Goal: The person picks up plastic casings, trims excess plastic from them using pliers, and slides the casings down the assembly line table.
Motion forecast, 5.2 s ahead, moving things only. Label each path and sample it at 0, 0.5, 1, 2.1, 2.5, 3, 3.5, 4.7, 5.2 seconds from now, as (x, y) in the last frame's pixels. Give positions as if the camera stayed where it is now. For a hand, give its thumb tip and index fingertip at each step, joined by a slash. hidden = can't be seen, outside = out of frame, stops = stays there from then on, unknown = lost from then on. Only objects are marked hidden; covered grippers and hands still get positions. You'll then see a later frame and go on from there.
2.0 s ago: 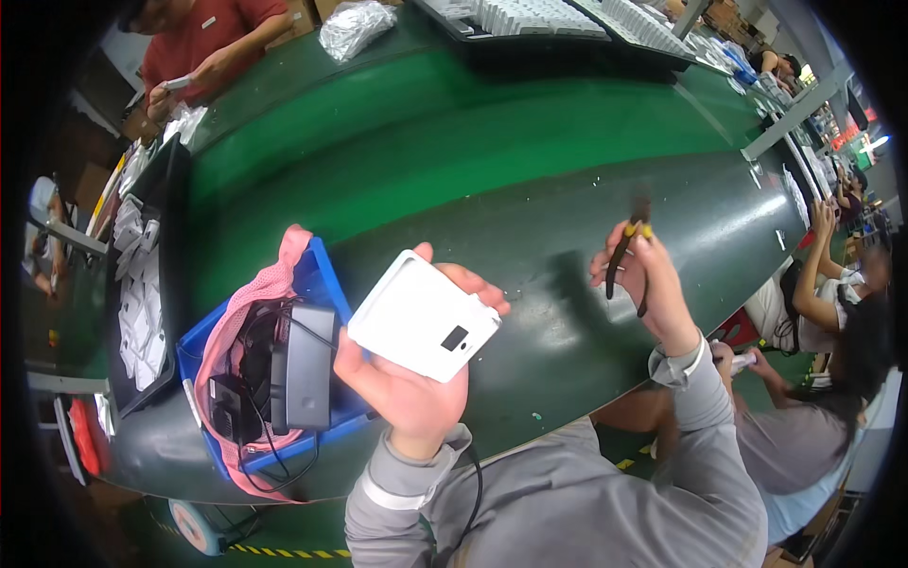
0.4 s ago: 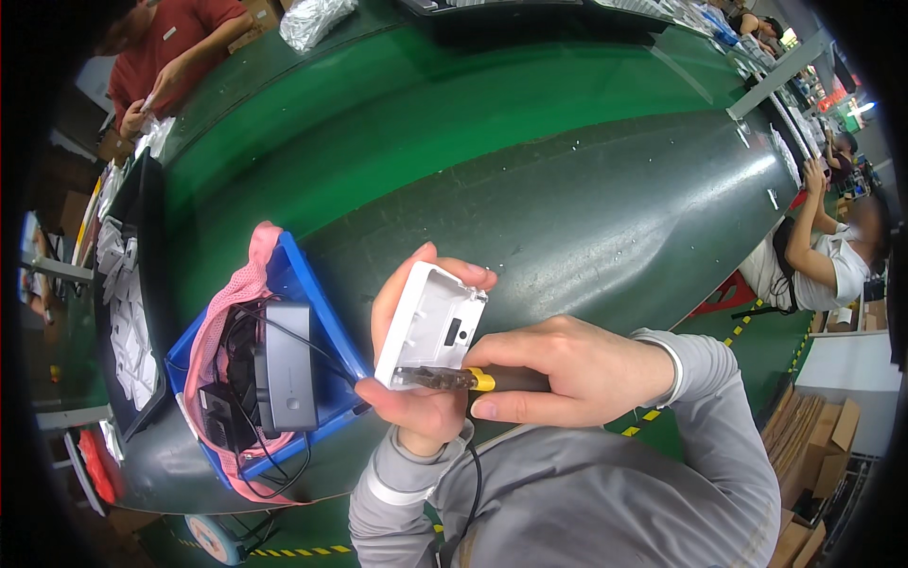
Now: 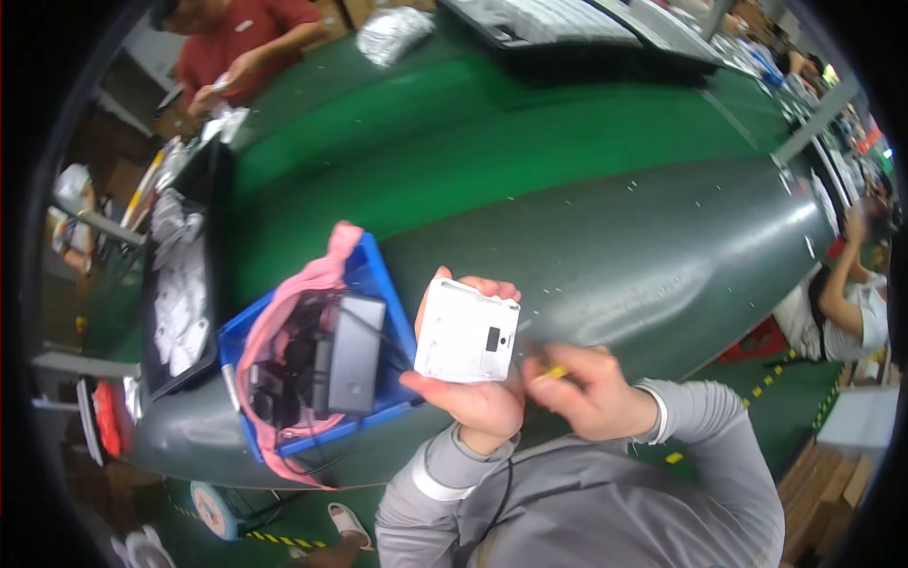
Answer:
yellow and black cutting pliers: (555, 372) (550, 278) hidden (572, 250) (567, 249) (569, 251) (588, 248) (567, 267) (567, 267)
white plastic casing: (467, 332) (259, 407) (184, 339) hidden hidden hidden hidden hidden hidden
white plastic casing: hidden hidden hidden hidden hidden hidden outside (681, 249) (291, 341)
left hand: (385, 387)/(439, 270) (213, 427)/(222, 349) (184, 345)/(160, 334) (589, 358)/(579, 354) outside unknown
right hand: (537, 391)/(533, 379) (555, 291)/(550, 257) unknown

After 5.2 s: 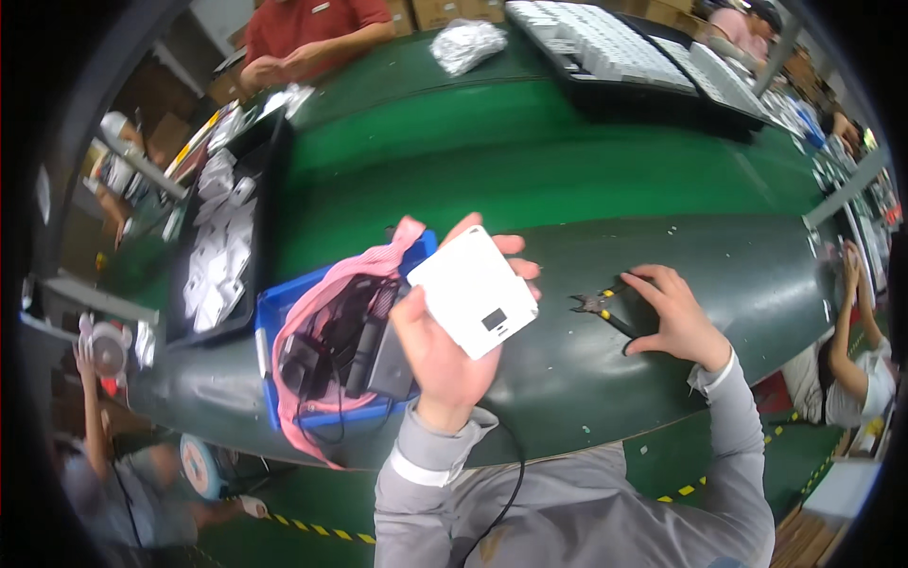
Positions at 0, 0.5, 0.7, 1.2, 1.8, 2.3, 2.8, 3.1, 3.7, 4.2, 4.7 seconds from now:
yellow and black cutting pliers: (604, 304) (617, 287) (636, 219) (595, 253) (626, 271) (521, 356) (513, 357) (512, 359) (512, 357) (513, 355) (516, 362)
white plastic casing: (472, 291) (340, 373) (349, 372) (365, 364) (360, 351) (499, 305) (498, 307) (499, 308) (501, 311) (505, 313) (509, 315)
left hand: (406, 279)/(475, 221) (433, 248)/(512, 214) (439, 247)/(516, 217) (450, 249)/(524, 223) (398, 263)/(497, 221) (386, 307)/(471, 228) (373, 328)/(476, 233) (377, 327)/(477, 235) (382, 331)/(480, 236) unknown
right hand: (631, 355)/(627, 276) (645, 313)/(629, 277) (631, 242)/(606, 234) (590, 272)/(576, 252) (606, 302)/(588, 262) (528, 388)/(522, 359) (520, 397)/(513, 353) (518, 398)/(512, 354) (516, 390)/(518, 359) (519, 390)/(518, 356) (511, 388)/(510, 356)

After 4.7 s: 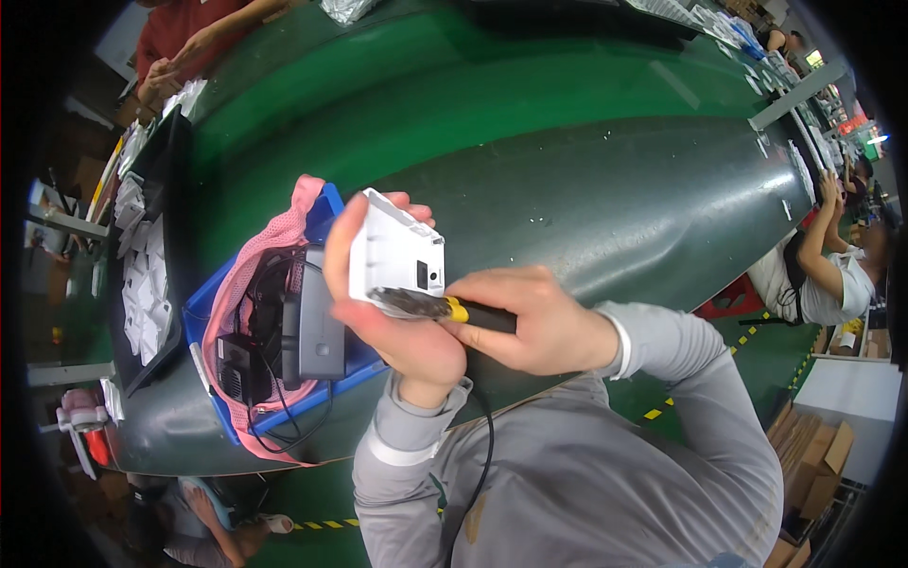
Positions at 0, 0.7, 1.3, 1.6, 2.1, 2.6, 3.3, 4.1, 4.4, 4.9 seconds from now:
yellow and black cutting pliers: (454, 308) (519, 223) (510, 244) (510, 246) (526, 261) (526, 261) (526, 261) (526, 261) (594, 198) (499, 334)
white plastic casing: (397, 253) (382, 248) (131, 304) (145, 322) hidden hidden hidden hidden hidden hidden
white plastic casing: hidden hidden hidden hidden hidden (776, 188) (689, 154) (490, 238) (442, 252) (447, 259)
left hand: (307, 312)/(362, 192) (277, 270)/(340, 167) (123, 302)/(122, 289) (142, 330)/(127, 332) (512, 325)/(514, 269) (545, 297)/(542, 255) (576, 282)/(534, 211) (358, 240)/(468, 170) (305, 288)/(419, 168) (305, 356)/(397, 182)
right hand: (454, 340)/(443, 302) (525, 250)/(527, 204) (524, 265)/(518, 220) (520, 266)/(516, 223) (523, 274)/(514, 230) (706, 201)/(713, 190) (672, 172)/(675, 164) (549, 312)/(541, 243) (612, 230)/(579, 218) (519, 384)/(494, 333)

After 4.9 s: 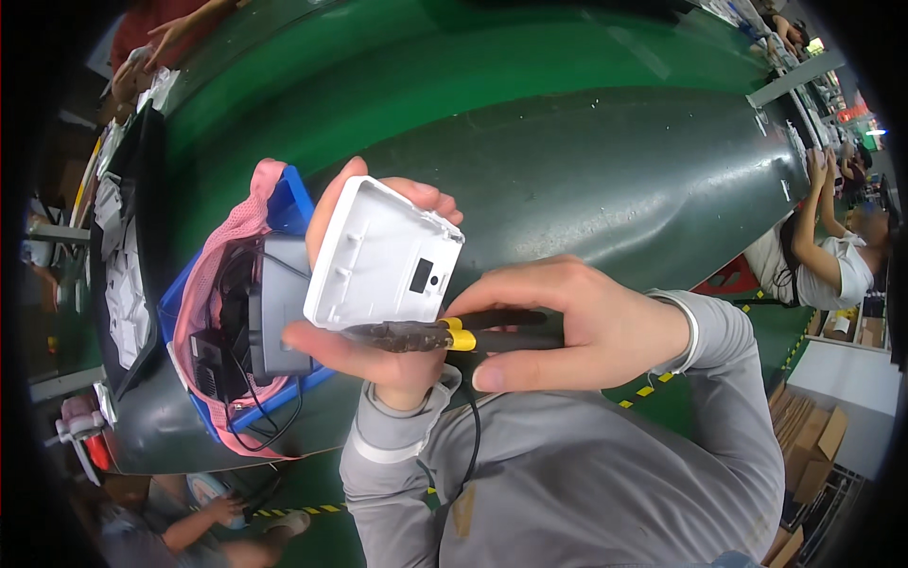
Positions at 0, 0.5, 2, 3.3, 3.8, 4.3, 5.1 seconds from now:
yellow and black cutting pliers: (458, 335) (451, 328) (588, 206) (481, 193) (477, 192) (476, 189) (532, 160)
white plastic casing: (383, 257) (383, 267) (342, 273) (116, 305) (128, 294) hidden hidden
left hand: (255, 364)/(344, 165) (261, 371)/(349, 168) (256, 342)/(306, 186) (102, 326)/(108, 299) (145, 284)/(128, 276) (387, 285)/(362, 242) (544, 279)/(542, 271)
right hand: (485, 389)/(461, 327) (480, 378)/(459, 322) (560, 260)/(513, 246) (498, 207)/(494, 167) (488, 212)/(487, 174) (486, 212)/(482, 174) (519, 184)/(522, 143)

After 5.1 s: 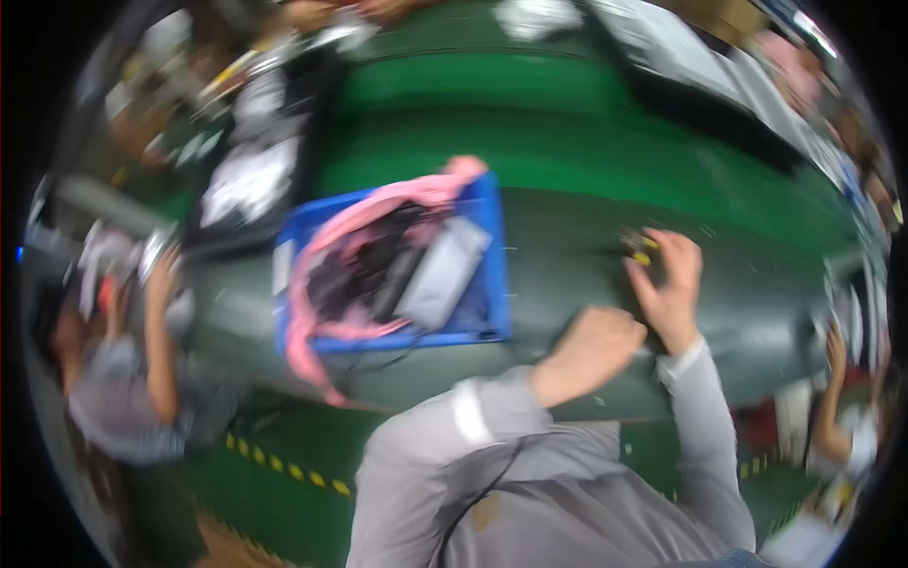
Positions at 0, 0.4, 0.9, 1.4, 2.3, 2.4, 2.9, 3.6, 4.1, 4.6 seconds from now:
yellow and black cutting pliers: (644, 251) (611, 281) (611, 281) (611, 281) (657, 266) (682, 244) (575, 323) (575, 328) (570, 331) (569, 332)
white plastic casing: hidden (819, 325) (801, 320) (638, 289) (590, 253) (584, 253) (573, 253) (579, 262) (569, 264) (562, 264)
left hand: (619, 349)/(620, 341) (606, 338)/(601, 334) (606, 333)/(605, 324) (564, 271)/(572, 236) (483, 237)/(563, 192) (470, 241)/(561, 192) (454, 253)/(555, 191) (468, 268)/(568, 202) (457, 272)/(563, 203) (456, 283)/(561, 198)
right hand: (630, 266)/(645, 236) (616, 304)/(636, 267) (784, 321)/(787, 324) (590, 340)/(594, 327) (670, 284)/(658, 269) (674, 270)/(655, 254) (589, 362)/(575, 329) (584, 368)/(571, 327) (579, 367)/(564, 331) (576, 370)/(561, 331)

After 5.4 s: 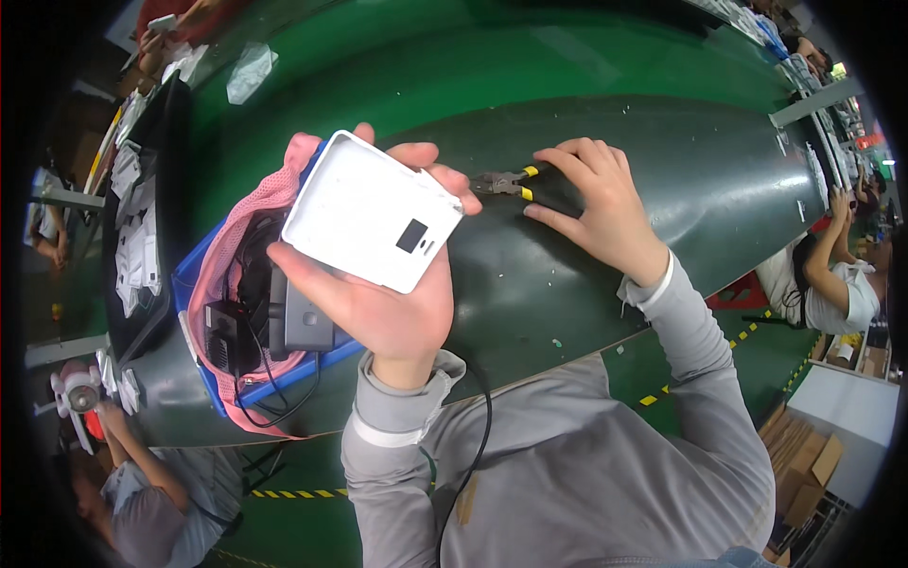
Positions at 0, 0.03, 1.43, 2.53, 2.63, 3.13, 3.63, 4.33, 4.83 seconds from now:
white plastic casing: (373, 212) (376, 210) (130, 386) stops
small clear plastic bag: (251, 72) (251, 72) (259, 140) (269, 135) (264, 146) (365, 66) (533, 172) (512, 196) (506, 214)
left hand: (264, 247)/(361, 125) (263, 247)/(362, 123) (260, 159)/(251, 144) (273, 130)/(270, 134) (262, 141)/(267, 135) (322, 34)/(332, 38) (478, 123)/(484, 132) (489, 131)/(482, 129) (522, 264)/(526, 236)
right hand: (541, 212)/(548, 162) (543, 208)/(549, 159) (529, 212)/(534, 165) (538, 213)/(542, 165) (537, 211)/(541, 164) (558, 193)/(561, 126) (558, 177)/(544, 185) (534, 183)/(534, 202) (539, 199)/(539, 183)

